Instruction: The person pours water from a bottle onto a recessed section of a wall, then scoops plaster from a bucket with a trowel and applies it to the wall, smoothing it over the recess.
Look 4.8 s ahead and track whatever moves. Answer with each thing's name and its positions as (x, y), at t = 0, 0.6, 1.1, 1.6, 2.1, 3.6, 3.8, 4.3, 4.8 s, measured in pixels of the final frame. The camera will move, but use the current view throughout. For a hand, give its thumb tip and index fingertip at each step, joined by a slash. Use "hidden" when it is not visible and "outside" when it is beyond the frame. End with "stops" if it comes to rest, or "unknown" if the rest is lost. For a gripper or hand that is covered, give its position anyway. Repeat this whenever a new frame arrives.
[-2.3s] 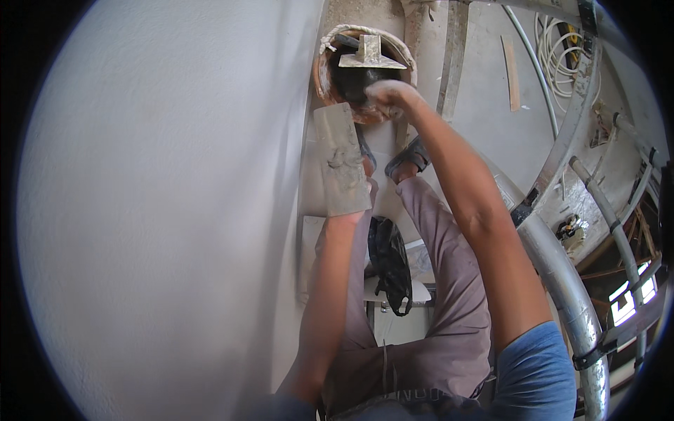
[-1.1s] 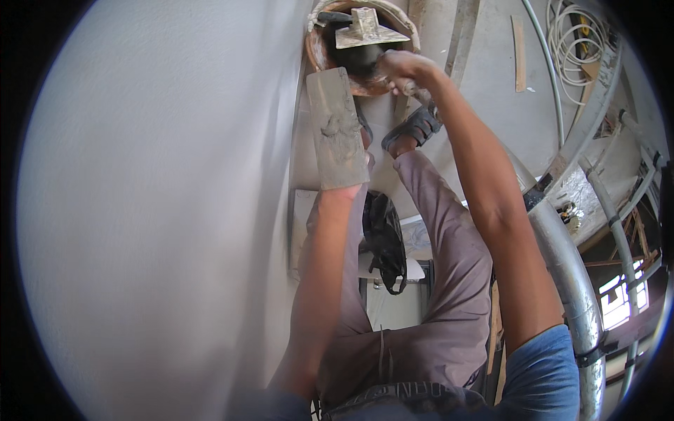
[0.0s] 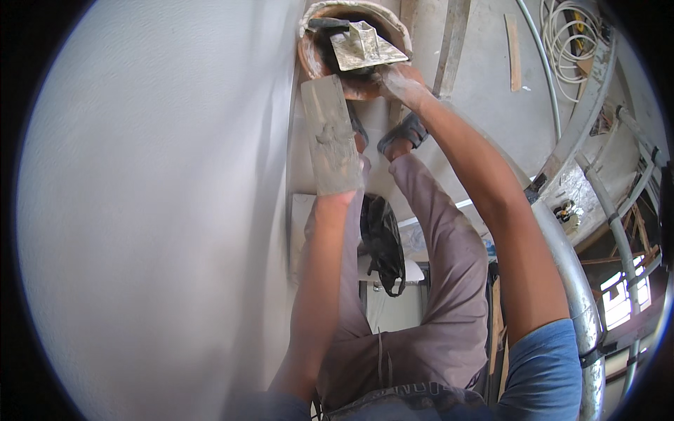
rectangular steel plastering trowel: (332, 136) (331, 139) (334, 141) (336, 136) (332, 135) (328, 137) (326, 137) (314, 144) (298, 176)
pointed trowel with wooden handle: (372, 73) (373, 68) (374, 64) (365, 44) (365, 64) (367, 69) (366, 66) (387, 121) (388, 171)
left hand: (327, 145)/(337, 134) (325, 152)/(334, 140) (329, 149)/(338, 139) (332, 145)/(341, 135) (329, 145)/(339, 135) (338, 150)/(340, 135) (319, 145)/(330, 136) (316, 148)/(328, 136) (322, 200)/(329, 179)
right hand: (383, 81)/(384, 75) (391, 34)/(397, 37) (385, 76)/(387, 70) (377, 62)/(383, 56) (374, 75)/(379, 67) (373, 74)/(385, 69) (371, 78)/(383, 72) (415, 149)/(421, 132) (443, 189)/(448, 173)

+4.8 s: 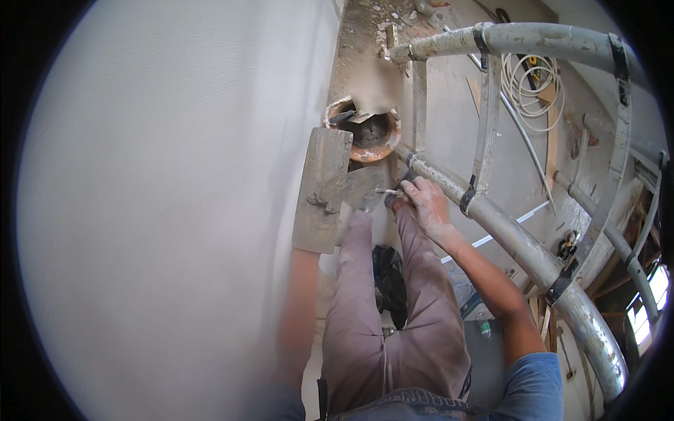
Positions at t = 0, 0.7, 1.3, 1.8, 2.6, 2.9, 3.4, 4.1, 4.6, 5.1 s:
rectangular steel plastering trowel: (322, 191) (318, 199) (328, 216) (311, 183) (237, 125) (199, 120) hidden outside outside outside
pointed trowel with wooden handle: (371, 191) (389, 167) (370, 140) (370, 140) (370, 140) (370, 140) (370, 140) hidden hidden hidden
left hand: (334, 201)/(339, 196) (315, 209)/(322, 206) (322, 223)/(337, 227) (301, 192)/(322, 195) (205, 159)/(266, 110) (197, 152)/(225, 100) unknown
right hand: (406, 200)/(406, 188) (411, 196)/(412, 184) (473, 134)/(502, 126) (474, 133)/(491, 127) (525, 205)/(549, 182) (600, 235)/(619, 229) (566, 198)/(587, 192) outside outside outside

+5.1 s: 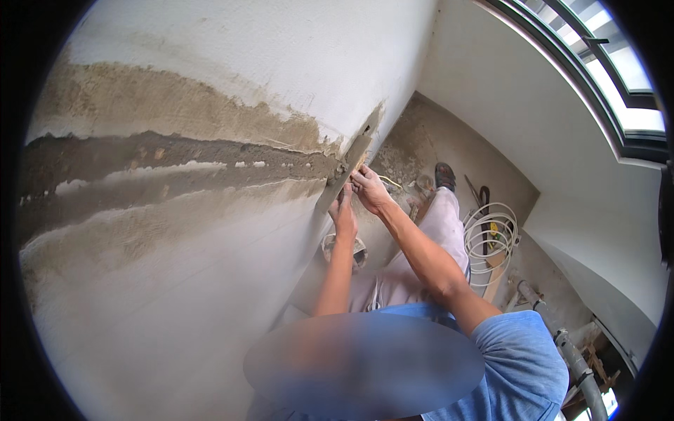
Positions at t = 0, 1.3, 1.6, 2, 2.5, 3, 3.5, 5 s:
rectangular steel plastering trowel: (345, 172) (343, 179) (332, 178) (354, 185) (316, 173) (354, 255) (386, 235) (330, 170)
left hand: (348, 187)/(342, 177) (346, 194)/(335, 183) (335, 196)/(326, 184) (331, 299)/(321, 289) (314, 309)/(312, 303) (339, 312)/(352, 297) (375, 289)/(367, 261) outside
right hand: (352, 172)/(348, 165) (350, 178)/(346, 169) (342, 174)/(333, 162) (363, 187)/(358, 170) (328, 189)/(332, 172) (362, 265)/(367, 257) (400, 241)/(372, 236) (334, 177)/(334, 160)

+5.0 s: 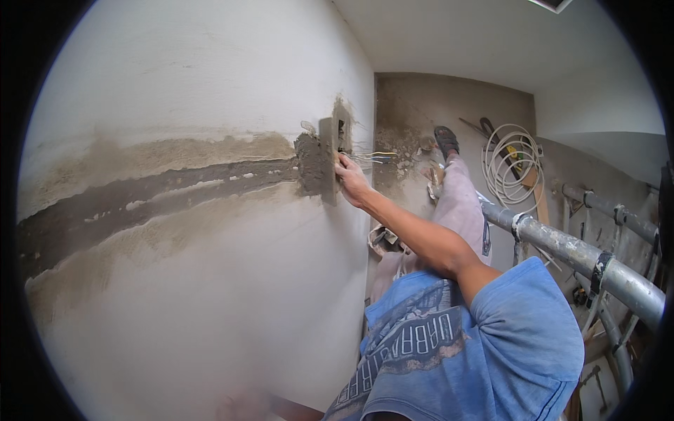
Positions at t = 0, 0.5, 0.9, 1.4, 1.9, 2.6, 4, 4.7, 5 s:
rectangular steel plastering trowel: (329, 161) (285, 202) (310, 180) (344, 164) (277, 199) (298, 201) (318, 181) (331, 166) (275, 196)
right hand: (333, 164)/(329, 153) (302, 208)/(292, 186) (335, 185)/(327, 170) (348, 170)/(344, 161) (293, 206)/(291, 179) (327, 201)/(321, 184) (337, 188)/(335, 174) (337, 169)/(333, 161) (292, 202)/(287, 181)

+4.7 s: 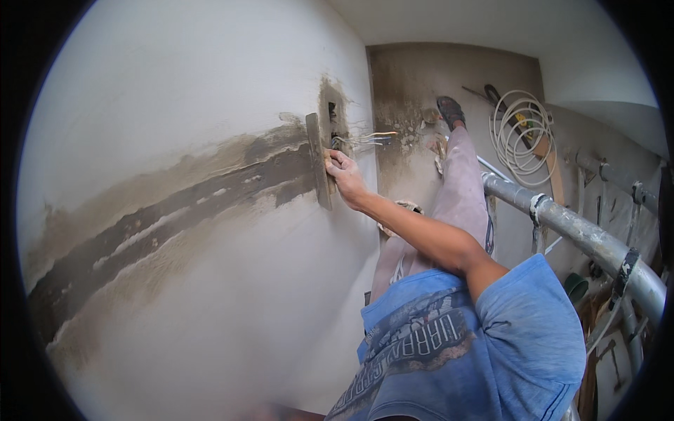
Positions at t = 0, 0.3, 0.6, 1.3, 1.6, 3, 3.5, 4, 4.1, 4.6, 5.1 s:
rectangular steel plastering trowel: (319, 161) (252, 213) (325, 224) (333, 155) (316, 159) (262, 180) (313, 197) (456, 102) (506, 80) (549, 91) (546, 103)
left hand: outside outside outside outside outside outside (255, 419)/(251, 414) (400, 355)/(413, 318) (402, 343)/(415, 310) (355, 290)/(367, 268) (416, 299)/(426, 285)
right hand: (325, 164)/(321, 155) (270, 219)/(264, 194) (349, 224)/(338, 211) (339, 156)/(333, 149) (323, 160)/(318, 152) (272, 184)/(266, 169) (333, 197)/(307, 191) (471, 112)/(453, 104) (521, 97)/(508, 82) (558, 104)/(554, 91) (556, 111)/(547, 97)

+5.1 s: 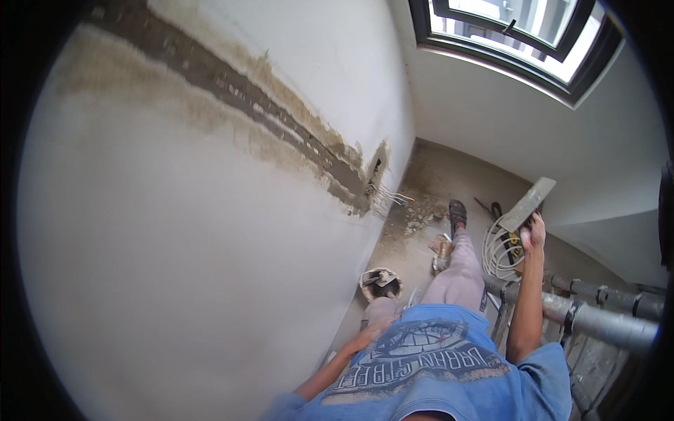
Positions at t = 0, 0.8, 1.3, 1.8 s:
rectangular steel plastering trowel: (527, 204) (468, 300) (424, 324) (414, 316)
left hand: (385, 319)/(395, 316) (313, 322)/(318, 310) (336, 346)/(332, 340) (365, 315)/(363, 316)
right hand: (532, 210)/(529, 200) (475, 312)/(469, 296) (429, 333)/(424, 323) (418, 321)/(413, 314)

